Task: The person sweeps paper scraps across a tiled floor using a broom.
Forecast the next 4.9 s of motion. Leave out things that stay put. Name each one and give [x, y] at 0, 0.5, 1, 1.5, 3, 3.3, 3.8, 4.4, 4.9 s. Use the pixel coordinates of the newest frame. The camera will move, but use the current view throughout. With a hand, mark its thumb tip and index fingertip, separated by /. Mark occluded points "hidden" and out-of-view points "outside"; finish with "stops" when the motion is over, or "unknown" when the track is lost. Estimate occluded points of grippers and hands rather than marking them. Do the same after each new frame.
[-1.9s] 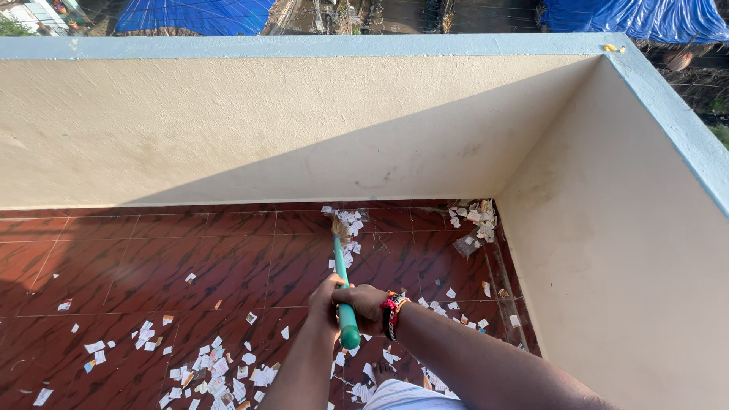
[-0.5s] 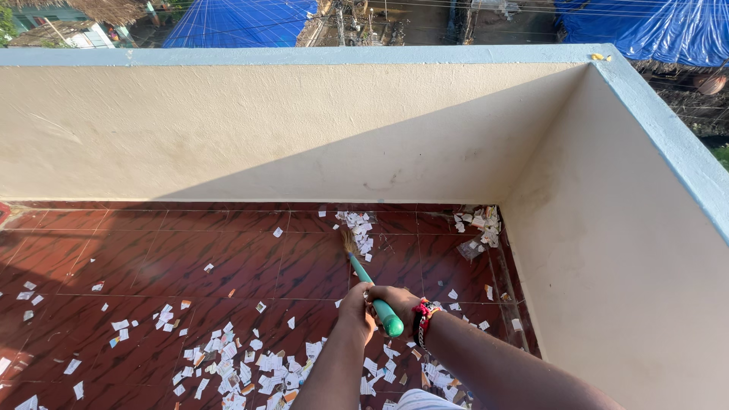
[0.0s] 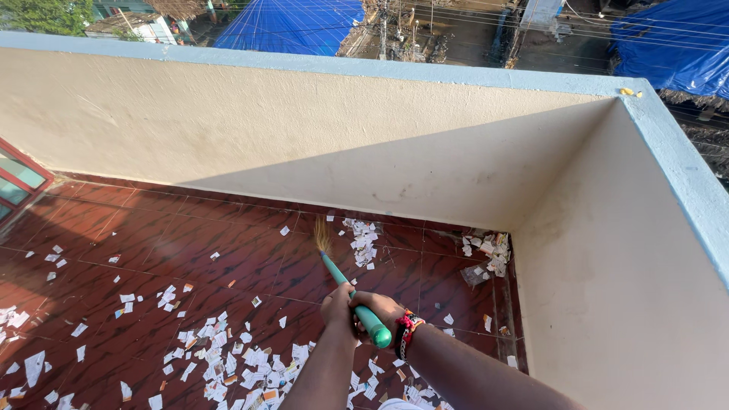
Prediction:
grass broom with green handle: [335, 271] [283, 257] [233, 229] [251, 234] [296, 243] [282, 249] [242, 224] [231, 196] [255, 201]
left hand: [349, 285]/[350, 290] [306, 268]/[302, 270] [253, 241]/[251, 244] [253, 244]/[250, 248] [301, 260]/[297, 265] [295, 271]/[291, 271] [263, 238]/[258, 239] [246, 202]/[246, 209] [257, 213]/[254, 219]
right hand: [352, 300]/[353, 310] [306, 272]/[310, 285] [244, 245]/[243, 260] [247, 248]/[241, 259] [297, 267]/[294, 279] [291, 277]/[289, 294] [256, 238]/[257, 250] [242, 201]/[241, 209] [256, 214]/[250, 224]

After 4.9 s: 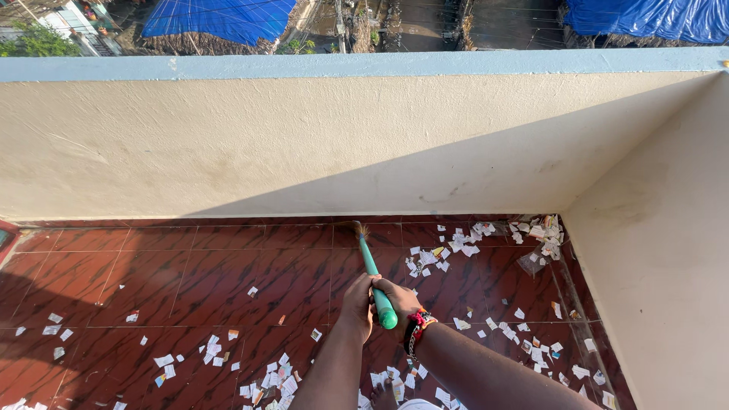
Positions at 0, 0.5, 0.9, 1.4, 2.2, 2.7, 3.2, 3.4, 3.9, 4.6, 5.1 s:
grass broom with green handle: [369, 261] [422, 290] [474, 329] [520, 354] [477, 345] [457, 336] [494, 325] [489, 324] [475, 359] [505, 366] outside
pile of white paper scraps: [444, 249] [444, 249] [444, 249] [444, 249] [444, 249] [444, 249] [540, 296] [471, 254] stops
left hand: [376, 276]/[374, 285] [423, 302]/[426, 309] [483, 357]/[488, 358] [521, 379]/[521, 380] [492, 354]/[489, 362] [477, 350]/[480, 358] [487, 344]/[493, 345] [485, 345]/[492, 345] [480, 375]/[482, 375] [509, 389]/[511, 387] outside
right hand: [376, 279]/[372, 293] [425, 303]/[421, 314] [487, 359]/[476, 368] [529, 391]/[515, 395] [501, 367]/[498, 379] [478, 352]/[478, 369] [491, 364]/[484, 373] [491, 366]/[484, 369] [489, 386]/[481, 387] outside outside

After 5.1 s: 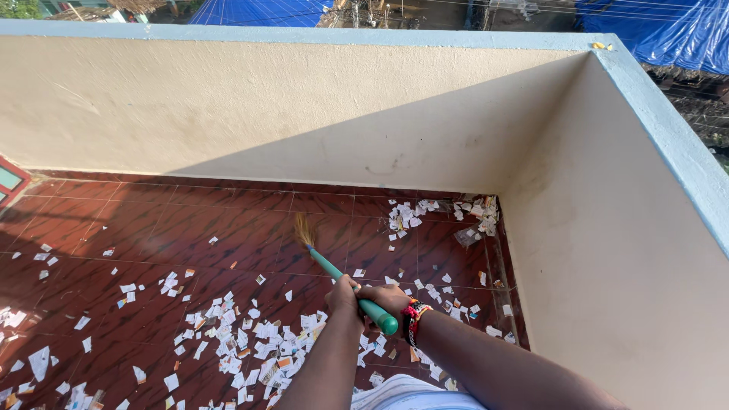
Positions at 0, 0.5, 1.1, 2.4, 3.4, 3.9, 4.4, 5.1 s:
grass broom with green handle: [328, 266] [350, 306] [402, 278] [432, 246] [329, 201] [368, 209] [394, 202] [457, 215]
pile of white paper scraps: [406, 215] [406, 215] [406, 215] [441, 211] [422, 193] [422, 193] [422, 193] [477, 201]
left hand: [353, 283]/[356, 289] [374, 312]/[377, 317] [410, 295]/[415, 296] [429, 259]/[431, 263] [349, 212]/[346, 216] [381, 216]/[380, 219] [397, 217]/[400, 220] [451, 228]/[455, 233]
right hand: [358, 290]/[357, 304] [385, 315]/[388, 330] [420, 306]/[417, 315] [431, 264]/[421, 275] [347, 211]/[350, 224] [382, 217]/[379, 224] [403, 219]/[397, 230] [450, 229]/[449, 240]

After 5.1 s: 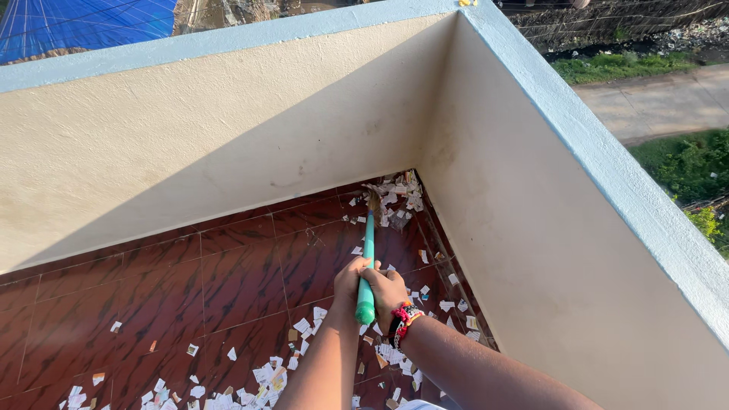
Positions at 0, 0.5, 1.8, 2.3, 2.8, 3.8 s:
grass broom with green handle: [369, 243] [361, 237] [440, 262] [434, 269] [365, 342] [366, 389]
pile of white paper scraps: [391, 198] [400, 197] [409, 213] stops
left hand: [367, 258]/[374, 260] [356, 253]/[364, 254] [441, 276]/[447, 278] [434, 287]/[440, 290] [390, 339]/[382, 343] [395, 387]/[396, 388]
right hand: [364, 268]/[369, 274] [352, 267]/[363, 270] [462, 290]/[459, 293] [464, 307]/[464, 319] [409, 354]/[408, 370] [407, 405]/outside

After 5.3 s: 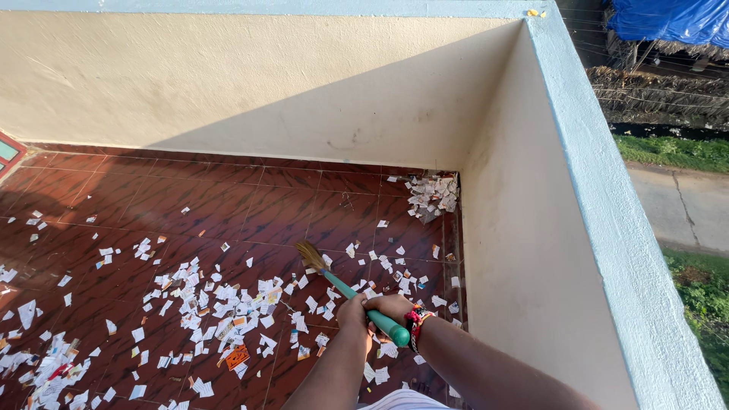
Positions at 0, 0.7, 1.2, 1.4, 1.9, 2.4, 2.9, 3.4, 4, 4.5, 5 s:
grass broom with green handle: [341, 286] [342, 284] [366, 264] [356, 267] [374, 253] [374, 251] [360, 259] [387, 254] [405, 279] [402, 257] [333, 246]
left hand: [364, 293]/[367, 297] [365, 295]/[369, 301] [377, 283]/[379, 286] [375, 282]/[376, 284] [380, 267]/[383, 271] [383, 262]/[383, 271] [377, 271]/[376, 276] [385, 273]/[391, 277] [405, 291]/[408, 298] [408, 275]/[408, 279] [353, 254]/[352, 259]
right hand: [366, 304]/[368, 315] [365, 306]/[364, 316] [375, 295]/[377, 302] [375, 295]/[375, 311] [373, 285]/[374, 287] [379, 278]/[377, 286] [380, 285]/[379, 295] [382, 292]/[391, 287] [402, 306]/[403, 308] [408, 294]/[409, 290] [355, 267]/[354, 281]

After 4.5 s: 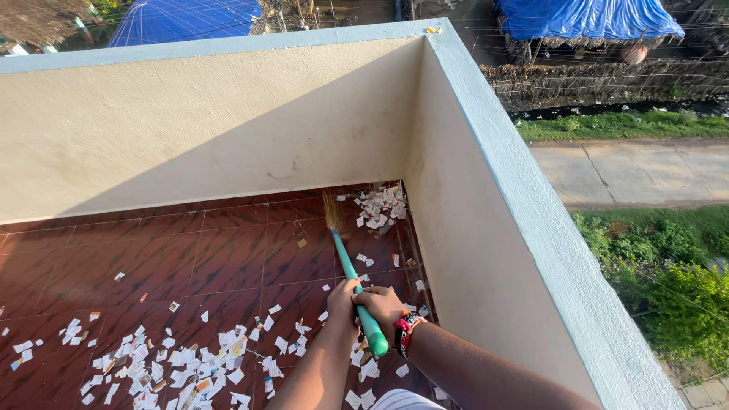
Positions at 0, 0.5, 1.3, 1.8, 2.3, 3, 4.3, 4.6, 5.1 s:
grass broom with green handle: [346, 263] [275, 264] [265, 220] [274, 229] [306, 215] [288, 202] [354, 172] [357, 166] [298, 163]
pile of white paper scraps: [380, 206] [380, 206] [380, 206] [380, 206] [320, 170] [322, 168] [377, 173] [380, 174] [371, 193]
left hand: [355, 280]/[356, 284] [298, 269]/[298, 274] [266, 237]/[269, 241] [286, 242]/[288, 246] [314, 225]/[312, 231] [294, 219]/[295, 223] [358, 184]/[353, 188] [351, 179]/[355, 184] [297, 179]/[296, 188]
right hand: [355, 297]/[358, 294] [300, 281]/[301, 295] [252, 248]/[266, 251] [275, 248]/[273, 257] [299, 230]/[298, 236] [287, 229]/[293, 235] [356, 182]/[351, 188] [340, 180]/[347, 187] [269, 173]/[270, 183]

